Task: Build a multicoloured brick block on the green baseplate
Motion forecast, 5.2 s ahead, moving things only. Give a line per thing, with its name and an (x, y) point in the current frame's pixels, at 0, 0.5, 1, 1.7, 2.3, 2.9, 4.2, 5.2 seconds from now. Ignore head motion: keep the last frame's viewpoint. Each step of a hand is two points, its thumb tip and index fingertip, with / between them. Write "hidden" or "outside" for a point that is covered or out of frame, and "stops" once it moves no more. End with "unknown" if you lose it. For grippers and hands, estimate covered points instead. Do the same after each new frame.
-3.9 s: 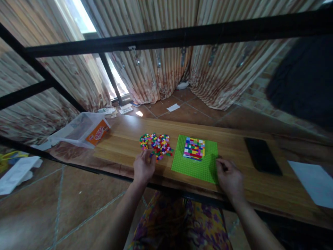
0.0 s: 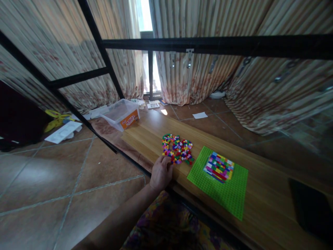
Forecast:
left hand: (171, 165)/(173, 160) (169, 158)/(170, 158) (171, 157)/(171, 155) (222, 169)/(226, 172) (219, 171)/(223, 170) (219, 174)/(224, 170) (180, 163)/(180, 159) (200, 179)/(198, 176)

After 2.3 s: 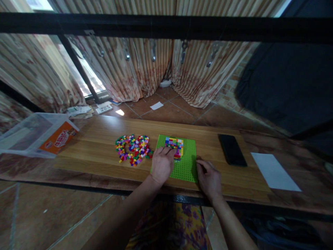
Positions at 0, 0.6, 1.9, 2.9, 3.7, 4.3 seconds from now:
small purple brick: hidden hidden hidden (152, 171) (156, 176) (140, 168)
left hand: (173, 155)/(177, 152) (174, 158)/(177, 152) (140, 165)/(140, 160) (155, 173)/(154, 171) (156, 176)/(155, 176) (141, 169)/(141, 167)
right hand: (199, 164)/(195, 163) (198, 165)/(194, 163) (198, 166)/(195, 164) (163, 172)/(162, 166) (158, 171)/(156, 172) (146, 163)/(143, 161)

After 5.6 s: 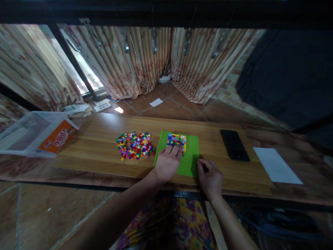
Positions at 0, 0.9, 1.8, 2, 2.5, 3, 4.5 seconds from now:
left hand: (179, 155)/(181, 152) (157, 168)/(159, 159) (149, 158)/(152, 158) (164, 153)/(166, 154) (178, 148)/(179, 152) (176, 153)/(180, 150) (146, 146)/(149, 143)
right hand: (200, 162)/(197, 161) (190, 165)/(192, 158) (188, 161)/(189, 155) stops

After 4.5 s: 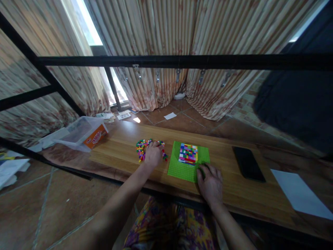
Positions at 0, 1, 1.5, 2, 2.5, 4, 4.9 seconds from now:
small red brick: hidden (169, 149) (184, 155) (187, 154) hidden hidden hidden
left hand: (161, 152)/(163, 150) (168, 152)/(170, 152) (185, 156)/(186, 156) (187, 156)/(188, 155) (186, 155)/(187, 158) (166, 160)/(168, 160) (168, 158)/(170, 159)

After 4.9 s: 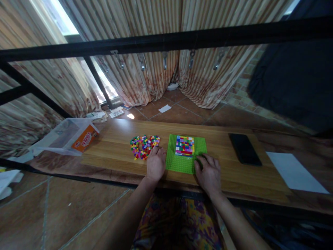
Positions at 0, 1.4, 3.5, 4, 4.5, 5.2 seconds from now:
left hand: (164, 153)/(167, 154) (183, 149)/(185, 150) (171, 164)/(173, 158) stops
right hand: (197, 162)/(196, 158) (203, 160)/(201, 155) unknown

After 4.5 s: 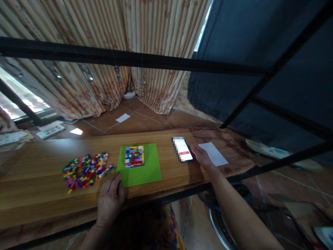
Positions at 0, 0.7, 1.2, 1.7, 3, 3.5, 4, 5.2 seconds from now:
small red-orange brick: hidden hidden hidden hidden hidden (99, 190) (122, 197) hidden
left hand: (121, 183)/(123, 175) (121, 184)/(123, 175) (121, 184)/(124, 176) (121, 186)/(126, 175) (71, 196)/(74, 192) (98, 195)/(100, 194) (123, 202)/(124, 204) (130, 161)/(133, 159)
right hand: (191, 147)/(189, 149) (197, 150)/(193, 151) (198, 150)/(194, 152) (192, 154)/(190, 156) (151, 167)/(150, 165) (149, 167)/(147, 165) (122, 200)/(121, 199) (156, 166)/(156, 164)

